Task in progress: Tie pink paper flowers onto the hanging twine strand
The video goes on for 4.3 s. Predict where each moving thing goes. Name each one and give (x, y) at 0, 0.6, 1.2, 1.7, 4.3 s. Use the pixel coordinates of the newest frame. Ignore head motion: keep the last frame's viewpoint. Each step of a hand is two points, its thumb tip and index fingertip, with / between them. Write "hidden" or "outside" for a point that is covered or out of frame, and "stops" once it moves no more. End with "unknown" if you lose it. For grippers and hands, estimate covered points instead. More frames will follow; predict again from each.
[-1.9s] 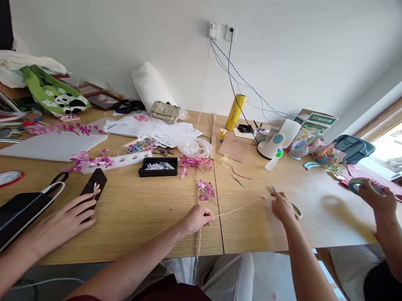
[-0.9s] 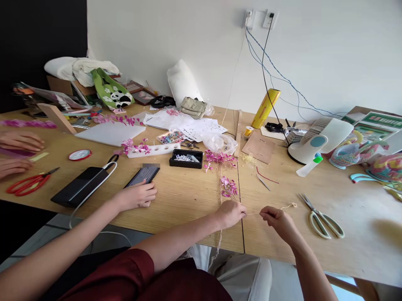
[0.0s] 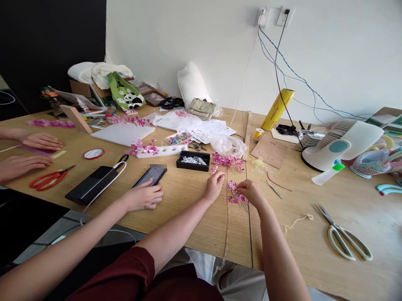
pink paper flower: (232, 186) (232, 186) (232, 185) (233, 185) (242, 189)
left hand: (155, 180)/(160, 184) (153, 182)/(160, 185) (147, 183)/(156, 181) (229, 181)/(234, 180) (224, 182)/(224, 182)

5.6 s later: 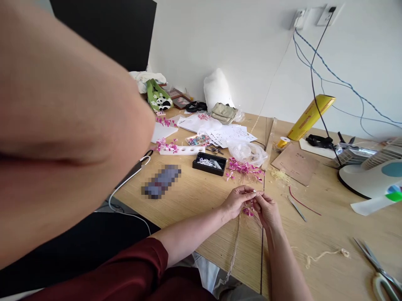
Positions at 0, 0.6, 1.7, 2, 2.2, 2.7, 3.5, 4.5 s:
left hand: (255, 194)/(254, 192) (252, 192)/(252, 192) (250, 190)/(249, 189) (249, 189)/(248, 188) (247, 187)/(246, 186) (258, 198)/(256, 197) (256, 195)/(257, 194) (244, 184)/(242, 185)
right hand: (255, 193)/(255, 197) (252, 194)/(251, 197) (249, 196)/(248, 199) (250, 197)/(249, 199) (256, 196)/(254, 199) (255, 195)/(253, 194) (259, 195)/(257, 190) (249, 196)/(247, 193)

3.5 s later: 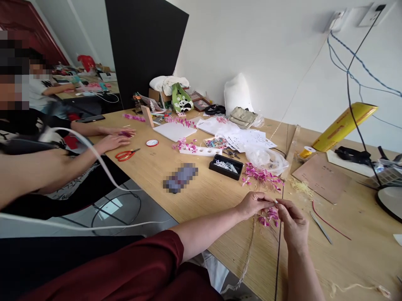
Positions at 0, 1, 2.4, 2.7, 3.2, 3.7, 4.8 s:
pink paper flower: (272, 210) (264, 204) stops
left hand: (276, 205)/(277, 205) (263, 192)/(261, 193) (257, 189)/(256, 188) (257, 192)/(257, 190) (263, 197)/(262, 196) (262, 196)/(261, 195) (265, 194)/(267, 195)
right hand: (279, 206)/(277, 200) (268, 205)/(265, 202) (284, 212)/(278, 211) (287, 211)/(283, 210) (277, 208)/(277, 211) (284, 205)/(283, 202) (272, 199)/(270, 198)

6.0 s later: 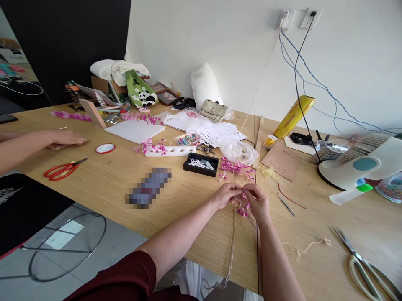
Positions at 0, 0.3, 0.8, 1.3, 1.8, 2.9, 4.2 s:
right hand: (245, 190)/(244, 191) (245, 191)/(244, 191) (246, 191)/(245, 191) (247, 192)/(246, 185) (247, 191)/(244, 191) (245, 191)/(246, 189) (238, 191)/(237, 195)

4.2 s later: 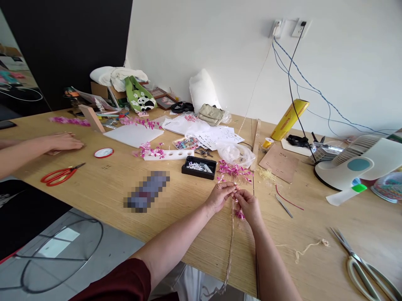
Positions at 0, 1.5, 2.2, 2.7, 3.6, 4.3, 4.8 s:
short cream twine piece: (307, 247) (307, 247) (295, 250) (306, 249) (301, 252) (292, 249) (301, 259)
pink paper flower: (235, 196) (240, 201) (238, 202) (242, 205) (239, 202) stops
left hand: (236, 188)/(238, 188) (239, 193)/(241, 194) (238, 196)/(239, 194) (240, 198)/(241, 197) (276, 230)/(270, 233) (265, 225)/(263, 235) (263, 218)/(259, 226)
right hand: (236, 193)/(235, 198) (251, 193)/(248, 190) (282, 251)/(274, 247) (283, 234)/(281, 239) (277, 228)/(275, 232) (274, 232)/(272, 240) (268, 236)/(266, 244)

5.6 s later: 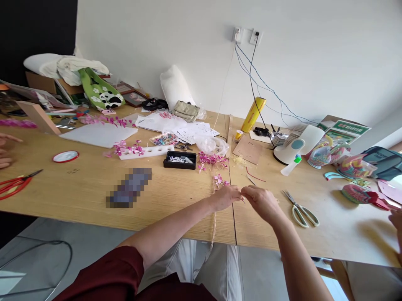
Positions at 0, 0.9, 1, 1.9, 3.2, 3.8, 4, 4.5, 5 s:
short cream twine piece: (244, 198) (262, 211) (262, 211) (263, 210) (248, 195) (242, 191) (241, 189) (254, 202) (252, 203)
left hand: (242, 198)/(241, 204) (239, 192)/(238, 196) (237, 191)/(236, 196) (240, 197)/(240, 200) (220, 190)/(220, 193) (204, 182)/(205, 186) (197, 178)/(199, 180) (218, 190)/(220, 192) (221, 192)/(224, 193)
right hand: (246, 194)/(245, 200) (241, 200)/(241, 207) (239, 202)/(239, 209) (242, 197)/(244, 204) (275, 201)/(272, 201) (282, 202)/(277, 201) (285, 202)/(281, 199) (228, 194)/(228, 186) (223, 192)/(225, 189)

